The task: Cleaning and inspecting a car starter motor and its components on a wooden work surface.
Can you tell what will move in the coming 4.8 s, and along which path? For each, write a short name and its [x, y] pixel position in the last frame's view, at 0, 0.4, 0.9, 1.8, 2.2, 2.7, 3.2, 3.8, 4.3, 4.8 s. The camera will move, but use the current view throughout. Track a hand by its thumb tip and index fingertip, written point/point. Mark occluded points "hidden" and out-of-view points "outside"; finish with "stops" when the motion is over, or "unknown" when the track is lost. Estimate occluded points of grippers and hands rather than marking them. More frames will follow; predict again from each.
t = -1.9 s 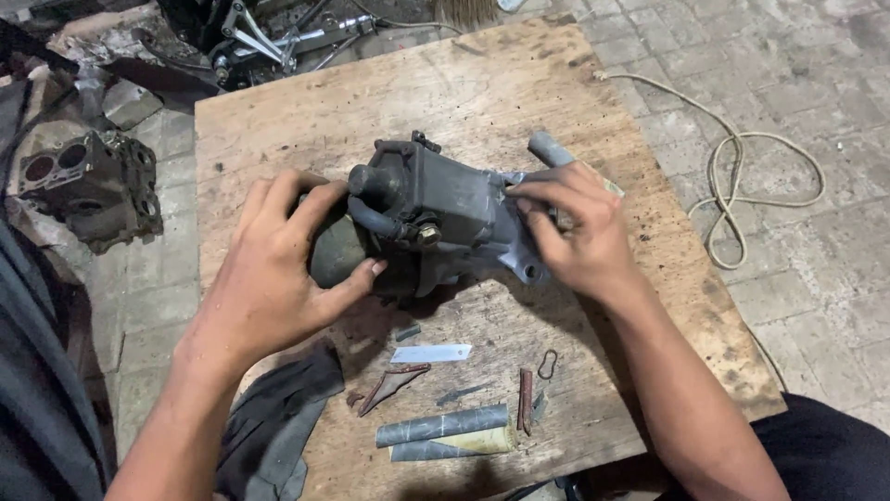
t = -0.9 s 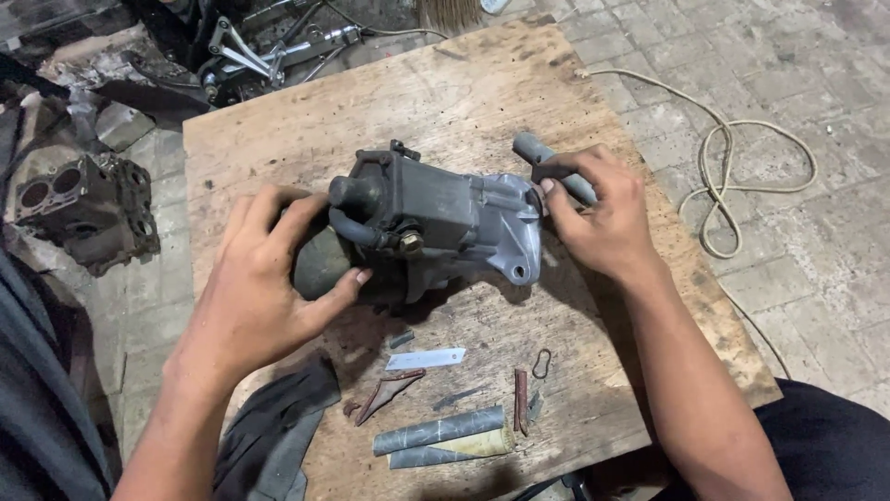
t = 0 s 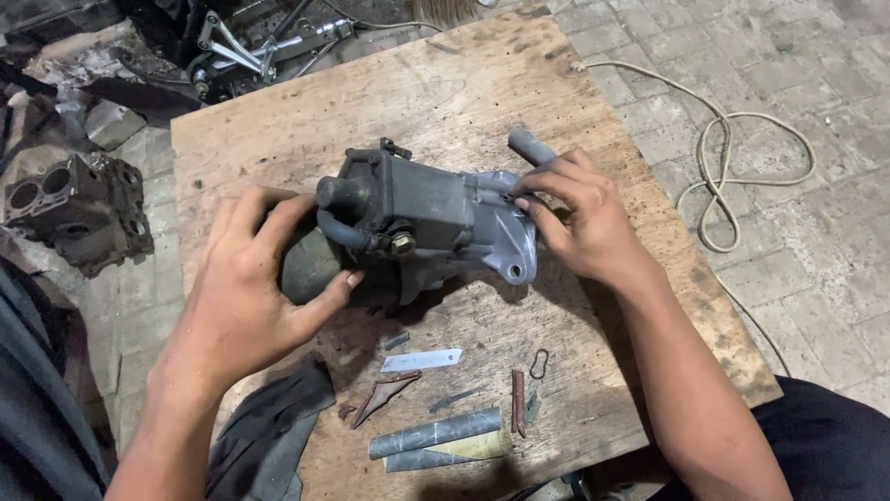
small dark piece of sandpaper: [516, 199] [503, 194] [491, 191] [511, 197] [515, 198] [482, 239] [496, 215] [466, 258] [462, 258] [477, 243]
right hand: [520, 205]/[515, 190] [523, 205]/[502, 184] [506, 197]/[493, 180] [519, 196]/[508, 189] [520, 201]/[515, 192] [485, 238]/[488, 225] [500, 220]/[507, 209] [470, 270]/[479, 259] [464, 271]/[470, 255] [481, 246]/[483, 236]

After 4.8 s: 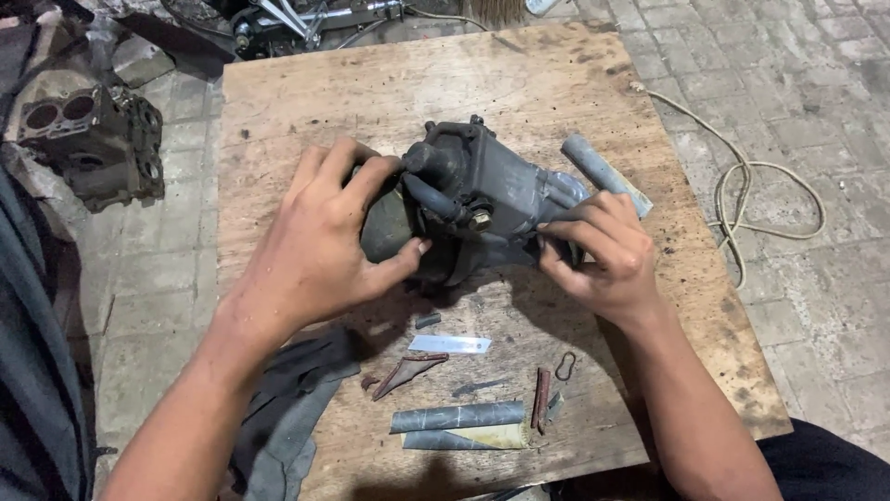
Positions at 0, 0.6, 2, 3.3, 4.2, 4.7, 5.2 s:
small dark piece of sandpaper: [537, 237] [524, 248] [515, 254] [516, 250] [523, 249] [523, 249] [511, 250]
right hand: [540, 241]/[544, 231] [523, 258]/[532, 238] [523, 263]/[522, 269] [516, 260]/[523, 267] [532, 255]/[534, 255] [529, 257]/[534, 263] [518, 256]/[519, 253]

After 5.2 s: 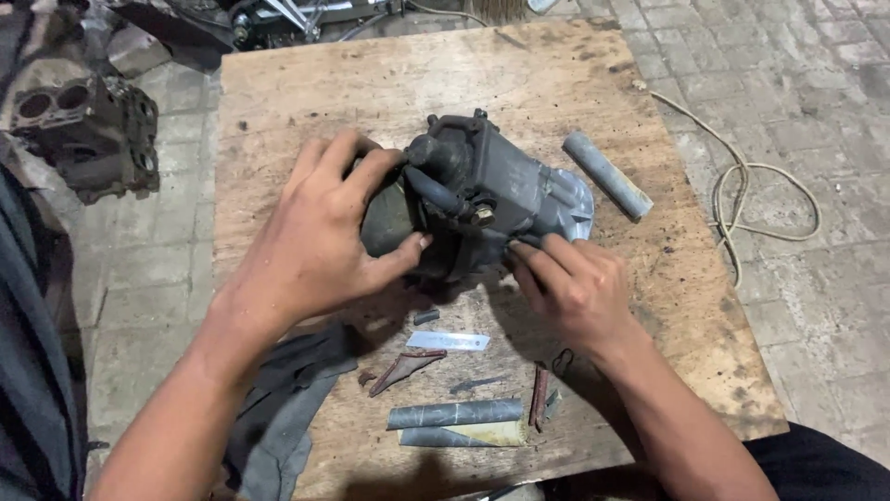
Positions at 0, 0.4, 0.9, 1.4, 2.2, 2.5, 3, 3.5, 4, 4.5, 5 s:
small dark piece of sandpaper: [513, 246] [514, 247] [525, 245] [518, 249] [510, 252] [496, 264] [501, 256] [492, 262] [515, 248] [501, 257] [487, 267]
right hand: [520, 252]/[521, 249] [521, 251]/[520, 247] [527, 255]/[531, 256] [541, 259]/[528, 267] [518, 257]/[519, 253] [503, 275]/[499, 260] [516, 267]/[500, 258] [503, 270]/[499, 257] [517, 256]/[523, 247] [503, 262]/[515, 257] [494, 274]/[499, 268]

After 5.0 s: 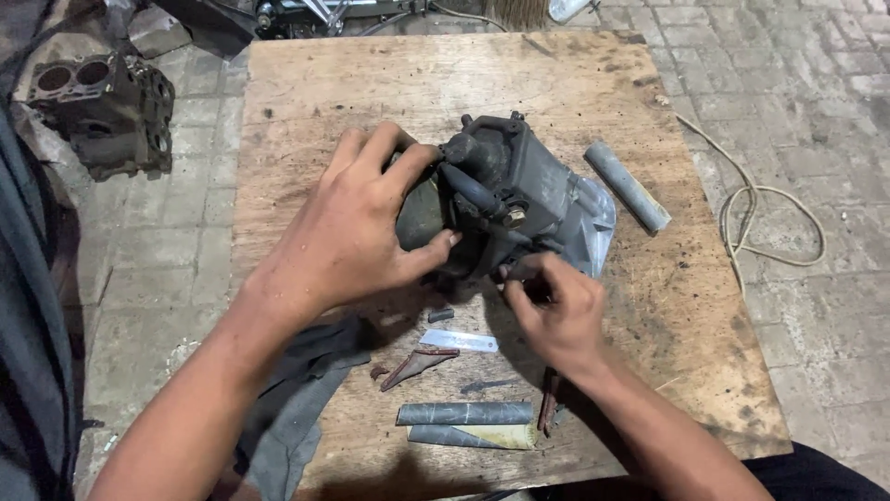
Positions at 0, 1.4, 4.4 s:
starter motor: [503, 203] [503, 200] [476, 204]
small dark piece of sandpaper: [506, 269] [540, 248] [505, 269]
right hand: [512, 276]/[518, 270] [546, 258]/[555, 261] [505, 277]/[509, 277]

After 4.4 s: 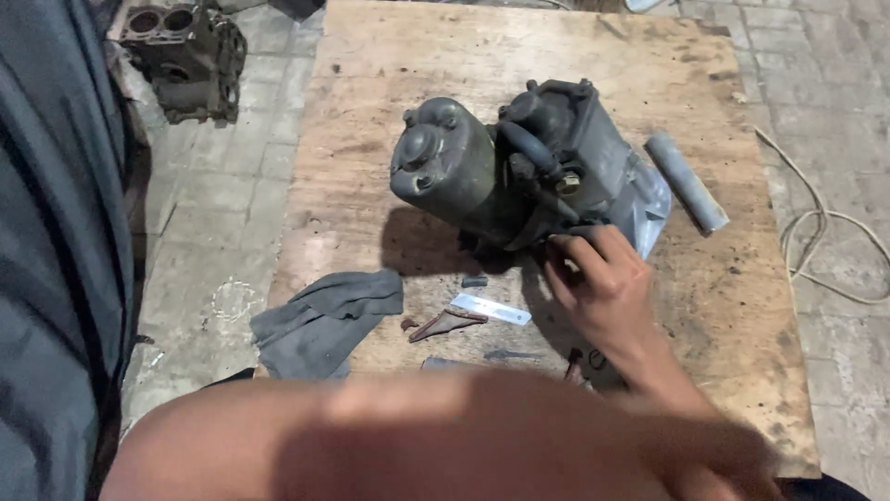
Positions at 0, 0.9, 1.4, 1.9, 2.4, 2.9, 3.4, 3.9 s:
starter motor: [531, 174] [557, 176] stops
right hand: [548, 251]/[552, 250] [551, 254]/[560, 240] [559, 250]/[565, 250] [558, 250]/[555, 246] [560, 255]/[563, 253] [564, 258]/[560, 263] stops

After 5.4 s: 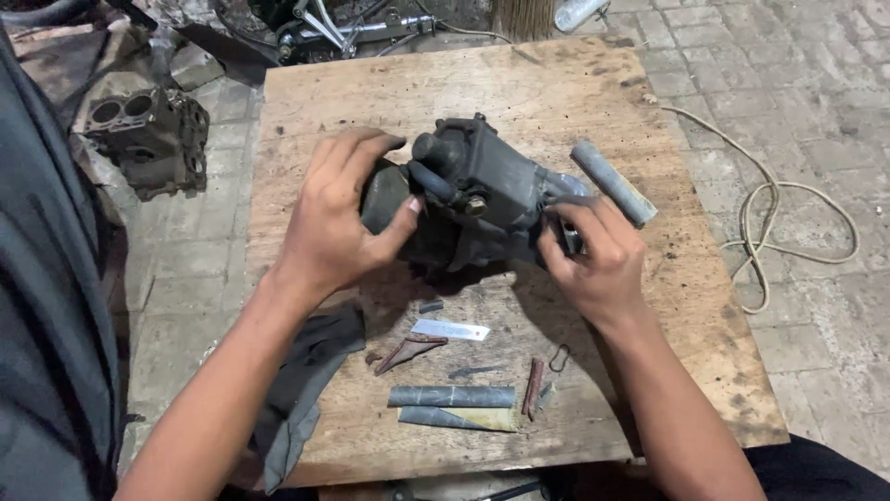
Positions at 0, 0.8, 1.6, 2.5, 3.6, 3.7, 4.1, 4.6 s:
starter motor: [470, 199] [490, 201] [470, 203] [480, 207] [452, 229] [455, 234] [461, 275] [466, 293]
small dark piece of sandpaper: [548, 216] hidden hidden hidden [562, 191] [571, 174] [566, 182] [580, 186]
wire brush with dark handle: hidden [459, 286] [418, 274] [379, 335] [367, 383] stops
left hand: [416, 200]/[396, 142] [423, 197]/[404, 153] [408, 198]/[383, 144] [425, 200]/[394, 156] [386, 269]/[356, 229] [386, 278]/[359, 237] [396, 324]/[377, 278] [392, 361]/[377, 307]
right hand: [548, 219]/[553, 209] [577, 229]/[585, 221] [454, 296]/[432, 283] [400, 384]/[380, 365] [561, 203]/[559, 189] [573, 185]/[570, 175] [577, 183]/[570, 169] [594, 190]/[587, 175]

